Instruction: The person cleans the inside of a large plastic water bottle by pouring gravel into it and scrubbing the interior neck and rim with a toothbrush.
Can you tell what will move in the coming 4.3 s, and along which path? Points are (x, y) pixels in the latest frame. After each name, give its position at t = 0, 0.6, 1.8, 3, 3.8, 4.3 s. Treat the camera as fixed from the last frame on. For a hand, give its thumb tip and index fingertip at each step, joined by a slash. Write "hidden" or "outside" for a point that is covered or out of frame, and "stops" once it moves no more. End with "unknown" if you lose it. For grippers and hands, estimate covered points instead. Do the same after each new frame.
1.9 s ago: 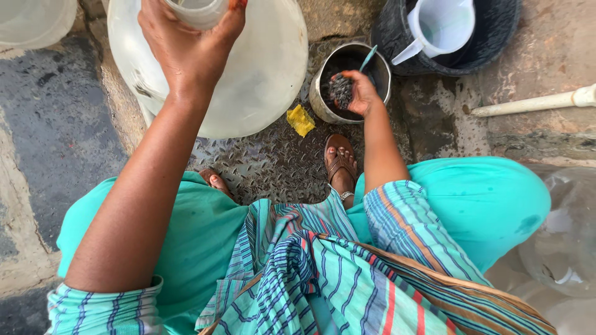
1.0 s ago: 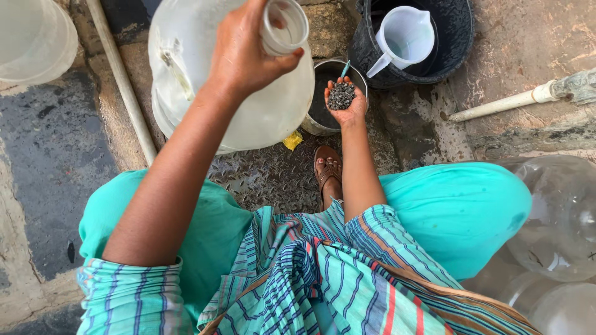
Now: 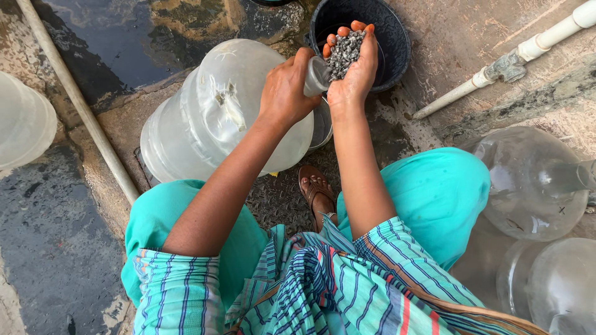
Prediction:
large clear plastic water bottle: (231, 112) (227, 112) (226, 111) hidden (175, 110) (186, 110)
right hand: (374, 29)/(356, 27) (380, 36)/(354, 35) (386, 31)/(333, 31) (283, 123)/(289, 121) (290, 139)/(288, 136) (308, 100)/(299, 105)

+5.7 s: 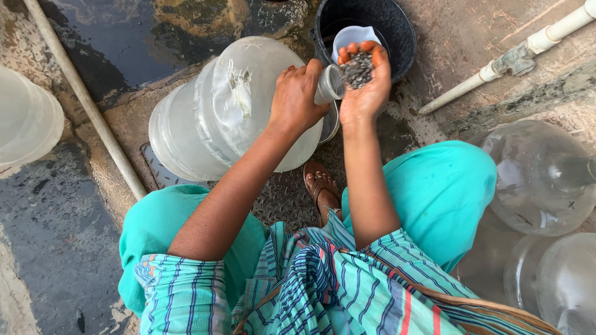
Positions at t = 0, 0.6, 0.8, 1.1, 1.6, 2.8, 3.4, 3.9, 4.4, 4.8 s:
large clear plastic water bottle: (240, 108) (238, 102) (231, 100) (218, 103) (182, 90) (173, 107) (169, 102) (172, 100) (174, 99) (178, 103)
handful of dark gravel: (357, 70) (350, 49) (353, 53) hidden hidden hidden hidden hidden hidden hidden
purple and teal toothbrush: (309, 93) (309, 93) (309, 93) (309, 93) (309, 93) hidden (168, 22) (167, 29) (155, 44) (152, 76)
left hand: (322, 104)/(317, 74) (319, 96)/(306, 62) (307, 91)/(293, 53) (269, 95)/(252, 46) (217, 87)/(175, 35) (178, 103)/(149, 43) (171, 101)/(149, 46) (163, 102)/(146, 43) (167, 107)/(155, 51) (176, 110)/(160, 48)
right hand: (382, 51)/(365, 48) (393, 31)/(364, 29) (394, 39)/(370, 38) (296, 115)/(302, 112) (297, 122)/(309, 120) unknown

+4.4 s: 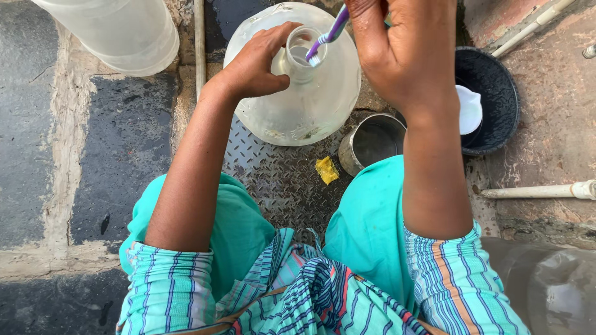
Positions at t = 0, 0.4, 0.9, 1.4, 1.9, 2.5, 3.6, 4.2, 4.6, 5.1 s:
purple and teal toothbrush: (339, 22) (314, 48) (307, 60) (317, 63) (320, 39) (326, 58) (306, 55) (303, 46) (308, 40) (309, 41)
left hand: (283, 79)/(303, 28) (288, 85)/(307, 27) (291, 84)/(308, 25) (293, 81)/(309, 33) (285, 74)/(307, 34) (294, 79)/(317, 41) (289, 87)/(305, 14) (292, 85)/(298, 22) (298, 90)/(299, 31) (310, 81)/(304, 32)
right hand: outside/(351, 5) (304, 20)/(310, 16) (298, 31)/(305, 28) (300, 28)/(320, 33) (321, 13)/(325, 20) (317, 30)/(323, 29) (299, 22)/(307, 26) (291, 7)/(303, 15) (298, 17)/(309, 20) (302, 17)/(311, 21)

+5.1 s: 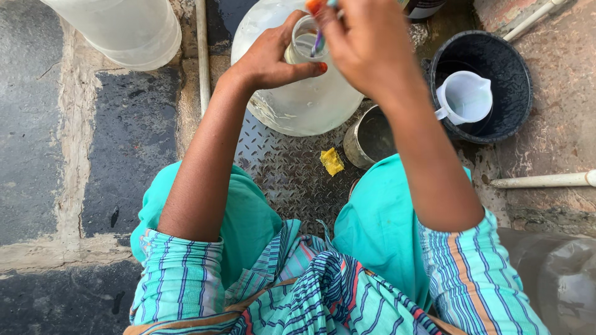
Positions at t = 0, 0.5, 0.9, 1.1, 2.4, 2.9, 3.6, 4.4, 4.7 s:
purple and teal toothbrush: (321, 33) (327, 31) (339, 27) (320, 37) (321, 30) (311, 36) (311, 35) (313, 35) (328, 32)
left hand: (322, 74)/(315, 24) (320, 79)/(318, 31) (321, 82)/(317, 25) (319, 83)/(314, 26) (307, 81)/(308, 20) (320, 68)/outside (295, 76)/(308, 24) (294, 82)/(308, 28) (298, 83)/(310, 32)
right hand: (317, 6)/(326, 11) (341, 4)/(334, 11) outside/(352, 12) outside/(327, 6) (336, 0)/(323, 9) (316, 17)/(313, 21) unknown

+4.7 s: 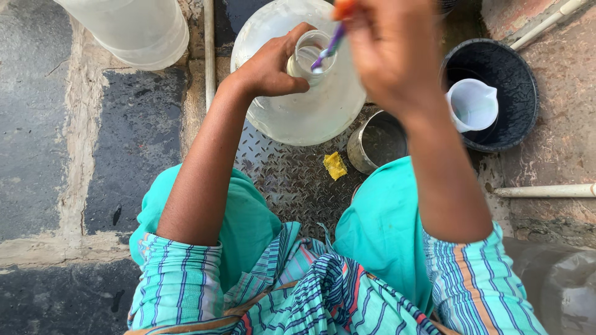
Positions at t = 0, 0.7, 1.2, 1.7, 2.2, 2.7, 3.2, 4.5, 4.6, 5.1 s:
large clear plastic water bottle: (299, 74) (298, 73) (299, 75) (295, 76) (293, 86) (292, 84) (294, 84) (299, 84) (299, 83) (296, 80)
purple and teal toothbrush: (335, 39) (347, 35) (345, 37) (315, 50) (329, 32) (306, 54) (314, 48) (329, 43) (350, 29) (327, 38)
left hand: (303, 88)/(316, 38) (299, 86)/(312, 28) (299, 88)/(315, 34) (323, 80)/(307, 20) (300, 88)/(314, 21) (293, 86)/(320, 24) (294, 89)/(322, 40) (294, 86)/(324, 44) (295, 89)/(326, 52) (294, 87)/(326, 46)
right hand: (355, 11)/(343, 17) (370, 11)/(358, 23) (362, 12)/(355, 23) (310, 24)/(315, 25) outside/(332, 6) (310, 13)/(310, 21) (327, 16)/(322, 18) (340, 14)/(335, 22) (372, 3)/(362, 18) (339, 3)/(332, 13)

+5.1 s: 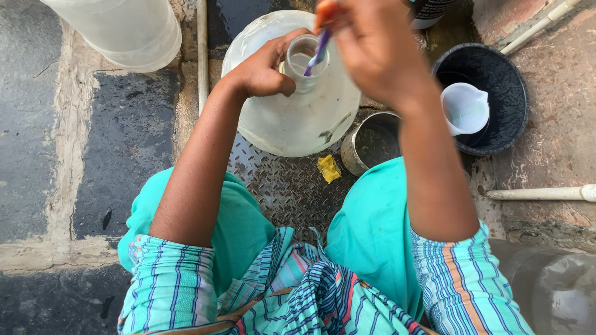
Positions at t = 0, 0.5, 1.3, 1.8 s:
purple and teal toothbrush: (322, 45) (317, 55) (306, 41) (322, 38)
left hand: (289, 91)/(321, 50) (288, 92)/(318, 47) (324, 75)/(300, 8) (317, 94)/(323, 22)
right hand: (335, 9)/(327, 19) (314, 25)/(314, 27) (310, 8)/(317, 19) (329, 11)/(325, 20)

